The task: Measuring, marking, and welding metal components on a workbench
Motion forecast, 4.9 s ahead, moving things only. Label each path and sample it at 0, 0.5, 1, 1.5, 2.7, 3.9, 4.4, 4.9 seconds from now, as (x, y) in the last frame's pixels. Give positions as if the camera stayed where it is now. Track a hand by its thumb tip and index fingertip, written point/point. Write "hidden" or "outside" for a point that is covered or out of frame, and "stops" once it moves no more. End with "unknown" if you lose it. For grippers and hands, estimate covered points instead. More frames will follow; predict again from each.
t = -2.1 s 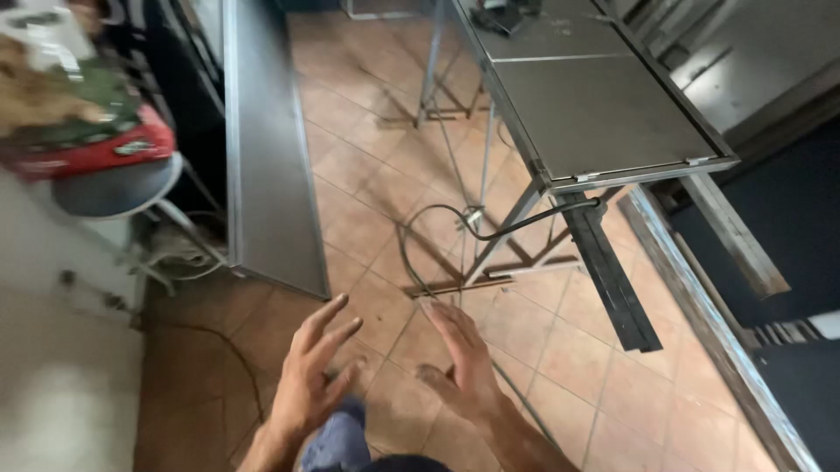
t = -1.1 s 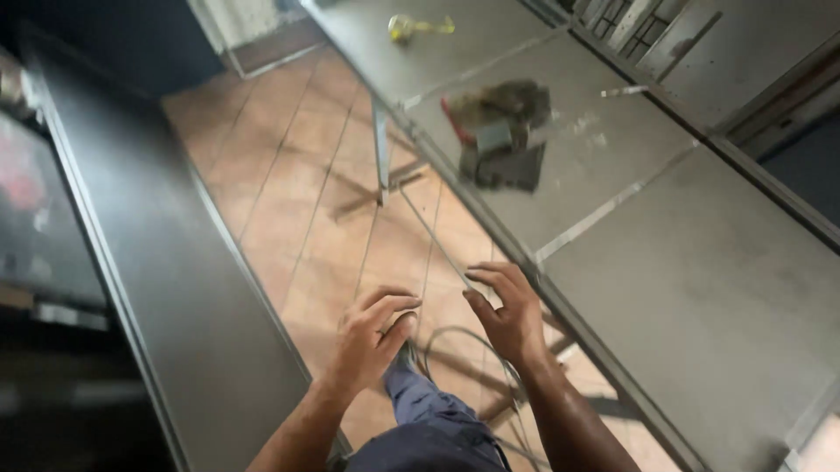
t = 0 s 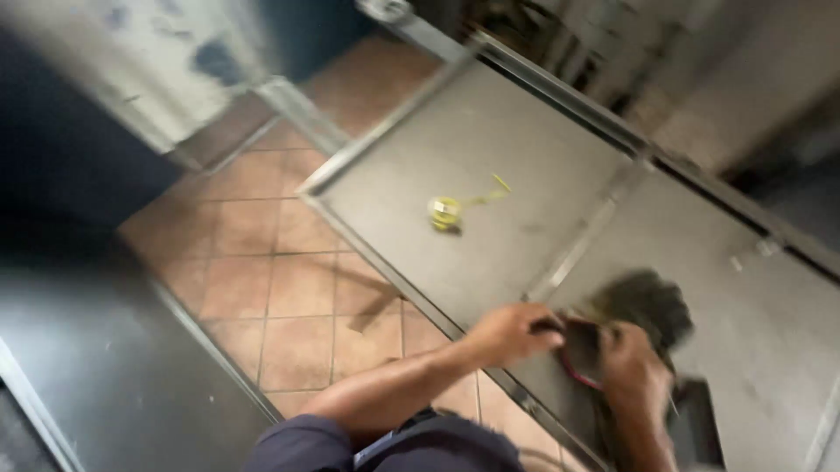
dirty leather work glove with red cuff trim: (627, 321) (663, 286) (666, 271) (334, 355) (405, 437) outside outside outside
left hand: (558, 339)/(561, 326) (591, 354)/(587, 333) (609, 444)/(622, 402) (337, 424)/(307, 430) (433, 440)/(443, 429) outside outside outside
right hand: (607, 334)/(614, 328) (701, 271)/(713, 279) (703, 283)/(735, 273) (339, 354)/(343, 328) outside outside outside outside

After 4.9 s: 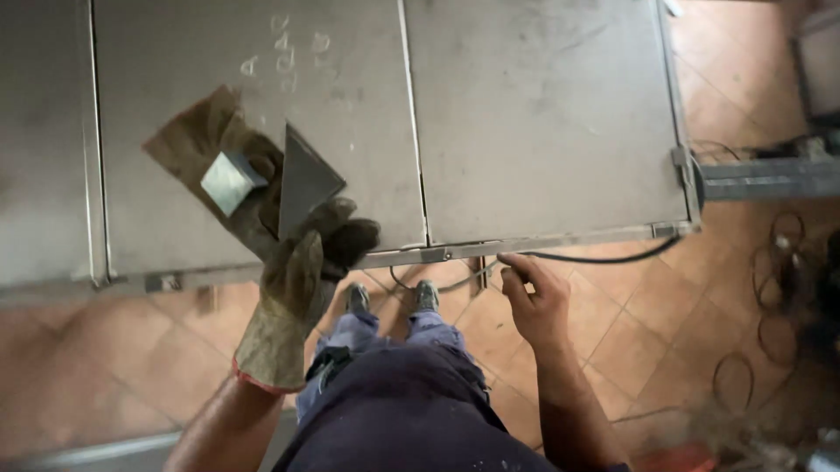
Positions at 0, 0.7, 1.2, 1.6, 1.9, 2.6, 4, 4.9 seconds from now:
dirty leather work glove with red cuff trim: (299, 291) (320, 311) (174, 333) outside outside outside (242, 300) (380, 332)
left hand: (327, 250)/(319, 241) (338, 252)/(327, 231) (167, 254)/(174, 213) outside outside outside (251, 239)/(266, 200) (383, 279)/(389, 256)
right hand: (507, 268)/(501, 259) (511, 240)/(504, 231) (434, 201)/(420, 193) (235, 236)/(236, 220) (123, 246)/(127, 202) (140, 287)/(150, 242) (438, 308)/(428, 300) (458, 266)/(453, 257)

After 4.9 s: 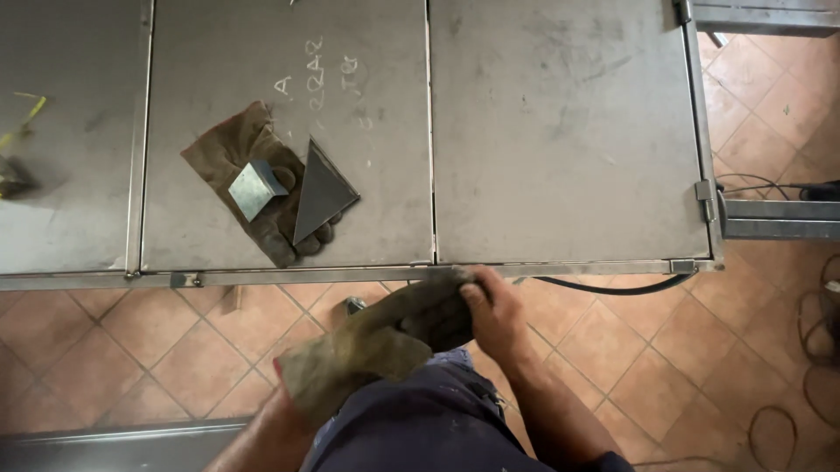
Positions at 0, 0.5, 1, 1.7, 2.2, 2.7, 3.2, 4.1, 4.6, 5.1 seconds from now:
dirty leather work glove with red cuff trim: (378, 341) (289, 209) (278, 189) stops
left hand: (382, 288)/(390, 266) (189, 244)/(219, 212) (248, 276)/(255, 276) (260, 271)/(275, 269) (267, 266)/(275, 264) (273, 268)/(276, 266) (267, 265)/(269, 263) (288, 304)/(307, 298) (451, 274)/(464, 276) (603, 282)/(608, 284)
right hand: (462, 282)/(458, 274) (457, 239)/(455, 221) (418, 283)/(420, 270) (299, 300)/(299, 276) (295, 290)/(293, 276) (300, 288)/(292, 276) (304, 286)/(297, 274) (312, 291)/(313, 273) (536, 313)/(543, 301) (711, 325)/(717, 315)

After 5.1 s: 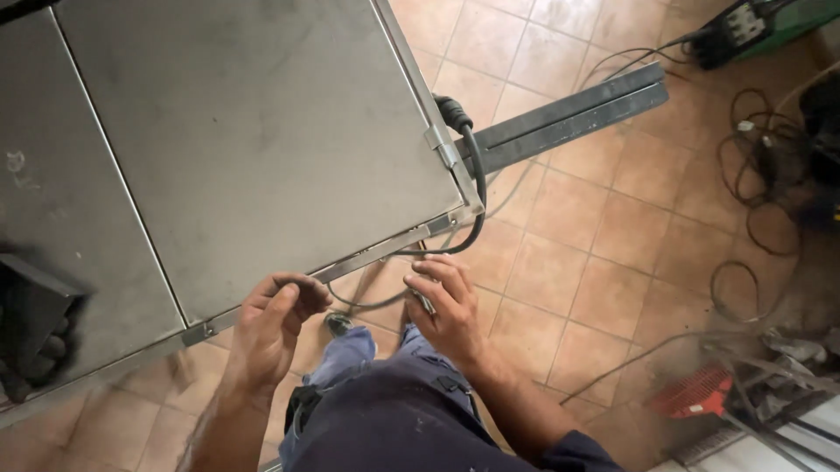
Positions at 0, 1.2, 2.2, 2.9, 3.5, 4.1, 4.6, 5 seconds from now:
dirty leather work glove with red cuff trim: outside outside outside outside outside outside (12, 286) outside
left hand: (293, 288)/(307, 286) (319, 254)/(332, 252) outside outside outside outside outside outside
right hand: (408, 290)/(408, 278) (456, 226)/(455, 219) (50, 360)/(65, 342) outside outside outside outside outside

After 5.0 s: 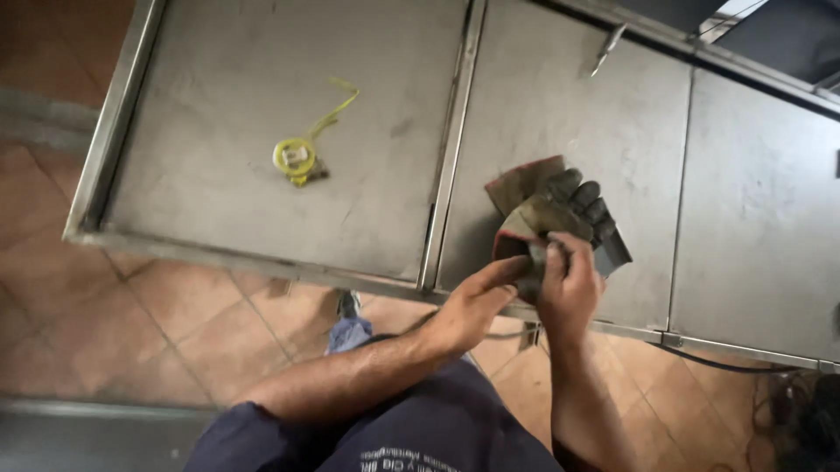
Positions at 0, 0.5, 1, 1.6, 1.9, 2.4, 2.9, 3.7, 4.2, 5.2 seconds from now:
dirty leather work glove with red cuff trim: (549, 226) (541, 242) (561, 258) (560, 261) (620, 331) (729, 451) (791, 380) outside outside (725, 377)
left hand: (521, 288)/(532, 262) (538, 274)/(539, 272) (616, 268)/(638, 209) (592, 222)/(653, 179) (726, 341)/(785, 323) outside outside outside outside (804, 355)/(795, 322)
right hand: (555, 245)/(556, 237) (505, 286)/(512, 274) (468, 327)/(473, 316) (461, 358)/(464, 339) (615, 454)/(607, 419) outside outside outside outside outside

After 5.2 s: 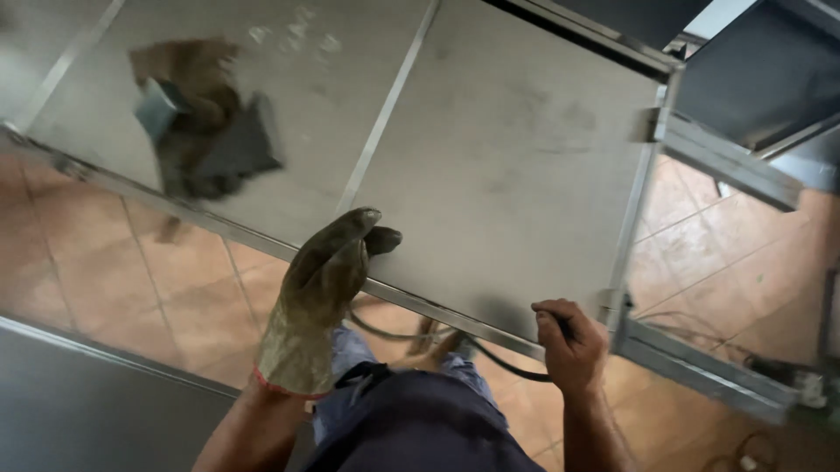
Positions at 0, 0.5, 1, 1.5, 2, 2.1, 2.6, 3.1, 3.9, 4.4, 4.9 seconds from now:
dirty leather work glove with red cuff trim: (322, 299) (155, 221) (91, 222) outside outside outside outside outside outside outside (91, 19)
left hand: (364, 265)/(368, 223) (220, 184)/(212, 152) (178, 193)/(196, 156) (84, 264)/(142, 210) outside outside outside outside outside outside outside/(27, 100)
right hand: (547, 315)/(537, 310) (427, 295)/(422, 290) (358, 317)/(385, 273) (319, 312)/(347, 261) (96, 163)/(142, 135) (62, 144)/(102, 120) (12, 118)/(13, 104) outside outside/(35, 62) (161, 55)/(172, 70) (203, 163)/(225, 164)

